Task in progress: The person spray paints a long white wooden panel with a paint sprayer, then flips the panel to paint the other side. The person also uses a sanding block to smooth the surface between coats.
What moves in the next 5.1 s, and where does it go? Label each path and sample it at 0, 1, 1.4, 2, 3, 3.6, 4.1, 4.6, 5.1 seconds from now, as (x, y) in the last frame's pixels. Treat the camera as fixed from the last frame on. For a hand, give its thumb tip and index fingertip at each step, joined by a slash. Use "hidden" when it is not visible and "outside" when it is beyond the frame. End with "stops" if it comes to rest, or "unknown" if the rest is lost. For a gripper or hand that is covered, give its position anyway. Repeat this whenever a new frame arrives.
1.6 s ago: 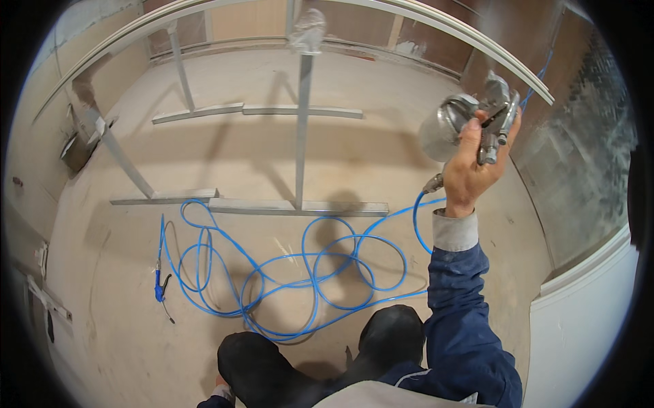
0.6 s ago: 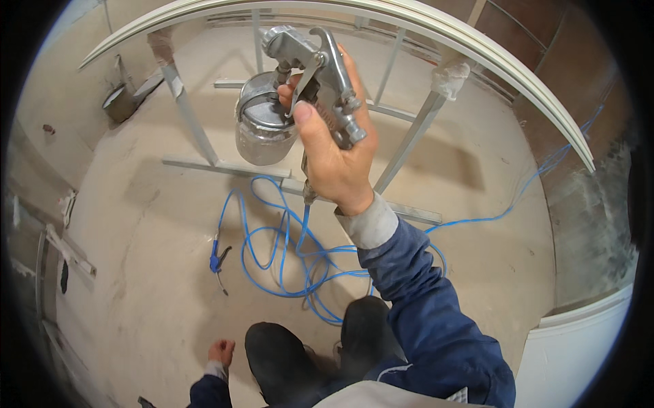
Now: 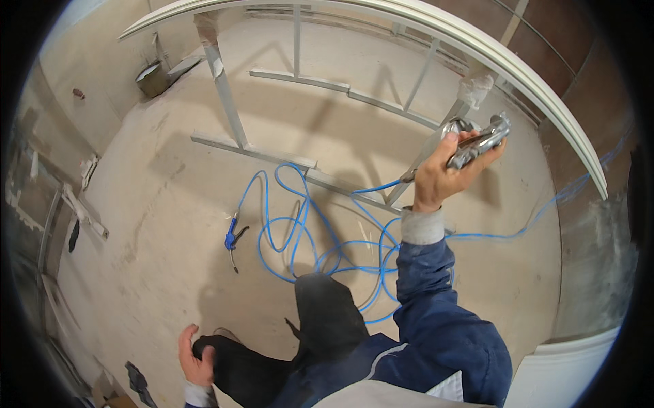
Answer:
metal paint spray gun with cup: (470, 139) (195, 74) (153, 69) (195, 57) (150, 74) (120, 75) (105, 78) (97, 84) (112, 77)
blue air hose: (332, 245) (186, 213) (169, 192) (164, 143) (125, 140) (99, 138) (91, 137) (90, 140) (102, 146)
left hand: (209, 346)/(195, 331) (178, 352)/(178, 351) (135, 310)/(136, 311) (137, 198)/(140, 188) (150, 200)/(159, 194) (143, 193)/(151, 189) (140, 191)/(149, 188) (138, 191)/(146, 188) (140, 196)/(148, 191)
right hand: (455, 138)/(498, 133) (199, 83)/(201, 51) (157, 77)/(157, 50) (193, 68)/(209, 48) (148, 80)/(153, 60) (120, 76)/(123, 59) (105, 77)/(105, 63) (97, 84)/(97, 69) (113, 78)/(113, 63)

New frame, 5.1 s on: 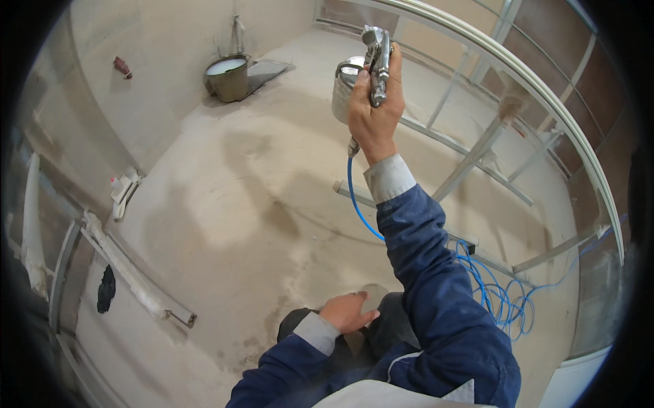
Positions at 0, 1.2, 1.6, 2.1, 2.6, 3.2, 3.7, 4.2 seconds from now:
metal paint spray gun with cup: (365, 73) hidden hidden (607, 117) (511, 7) outside outside (584, 60)
blue air hose: (499, 301) (586, 256) (612, 249) (609, 254) (596, 168) (585, 117) (591, 133) (612, 205)
left hand: (376, 313)/(364, 296) (544, 356)/(541, 340) outside outside outside (226, 407)/outside (219, 407)/outside outside/(271, 407)

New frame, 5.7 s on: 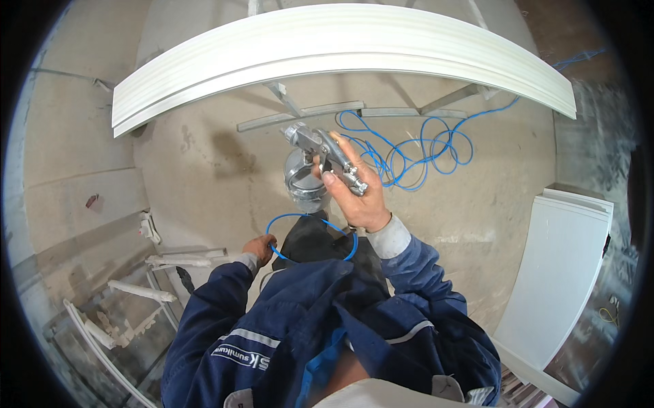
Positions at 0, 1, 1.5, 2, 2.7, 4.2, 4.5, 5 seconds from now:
metal paint spray gun with cup: (315, 165) (529, 156) (541, 153) (491, 157) (548, 148) (567, 161) (575, 152) (587, 156)
blue air hose: (404, 158) (466, 176) (474, 170) (445, 193) (491, 168) (516, 162) (532, 163) (552, 160)
left hand: (274, 245)/(273, 243) (395, 239)/(393, 235) (407, 244)/(403, 239) (369, 263)/(363, 261) (431, 235)/(426, 233) (466, 225)/(462, 223) (488, 215)/(483, 212) (520, 206)/(515, 202)
right hand: (328, 178)/(335, 137) (531, 161)/(543, 149) (546, 152)/(555, 143) (493, 162)/(502, 136) (549, 149)/(556, 136) (571, 165)/(569, 146) (577, 155)/(579, 144) (590, 157)/(592, 152)

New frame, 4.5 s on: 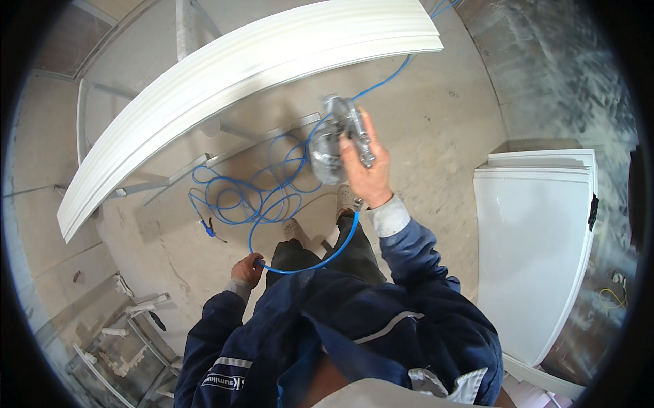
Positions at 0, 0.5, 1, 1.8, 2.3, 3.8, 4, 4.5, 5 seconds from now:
metal paint spray gun with cup: (338, 138) (458, 107) (473, 105) (313, 178) (329, 162) (399, 169) stops
blue air hose: (255, 199) (307, 173) (312, 171) (253, 216) (264, 215) (283, 184) (274, 189) (267, 189) (267, 189)
left hand: (262, 263)/(260, 259) (313, 243)/(310, 237) (322, 241)/(318, 236) (279, 291)/(277, 287) (284, 290)/(282, 286) (356, 281)/(328, 273) (353, 279)/(326, 272) (341, 281)/(321, 282) (258, 303)/(268, 296)
right hand: (345, 141)/(360, 110) (466, 106)/(479, 93) (476, 104)/(490, 92) (319, 189)/(326, 151) (346, 165)/(356, 134) (417, 176)/(418, 170) (416, 174)/(417, 171) (412, 194)/(418, 186) (335, 214)/(349, 223)

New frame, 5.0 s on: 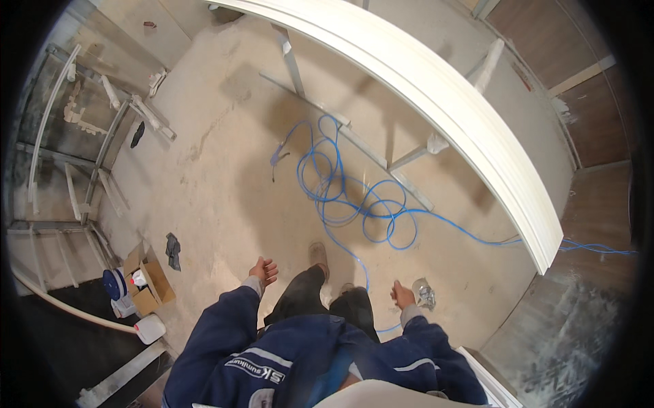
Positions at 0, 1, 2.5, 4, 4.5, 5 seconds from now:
long white wooden panel: hidden (351, 69) (330, 62) (355, 92) (405, 224) (417, 266)
left hand: (261, 258)/(270, 262) (254, 52)/(290, 63) (260, 22)/(302, 23) (261, 10)/(300, 21) outside/(350, 28) outside/(407, 43)
right hand: (397, 281)/(391, 295) (392, 15)/(403, 30) (364, 3)/(376, 27) (384, 47)/(393, 90) (437, 127)/(440, 177) (450, 231)/(444, 255)

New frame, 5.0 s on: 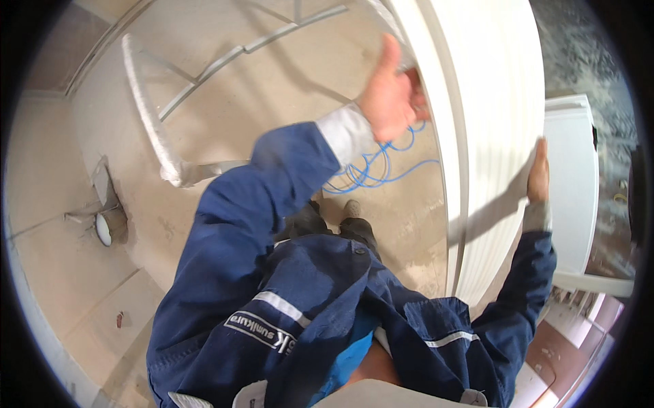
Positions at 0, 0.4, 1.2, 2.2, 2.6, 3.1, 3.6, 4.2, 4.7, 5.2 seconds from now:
long white wooden panel: (488, 133) (479, 98) (458, 30) (439, 36) (440, 37) (384, 30) (409, 30) (406, 34) (431, 64) (422, 81)
left hand: (377, 35)/(444, 67) (406, 48)/(451, 87) outside/(430, 12) outside/(433, 21) outside/(426, 25) outside/(426, 16) outside/(411, 11) outside/(401, 16) outside outside
right hand: (541, 140)/(530, 136) (519, 164)/(510, 168) (505, 75)/(490, 103) (466, 72)/(433, 90) (437, 76)/(401, 91) (435, 54)/(398, 74) (419, 62)/(389, 72) (407, 83)/(376, 89) (397, 92)/(373, 109) (401, 115)/(369, 133)

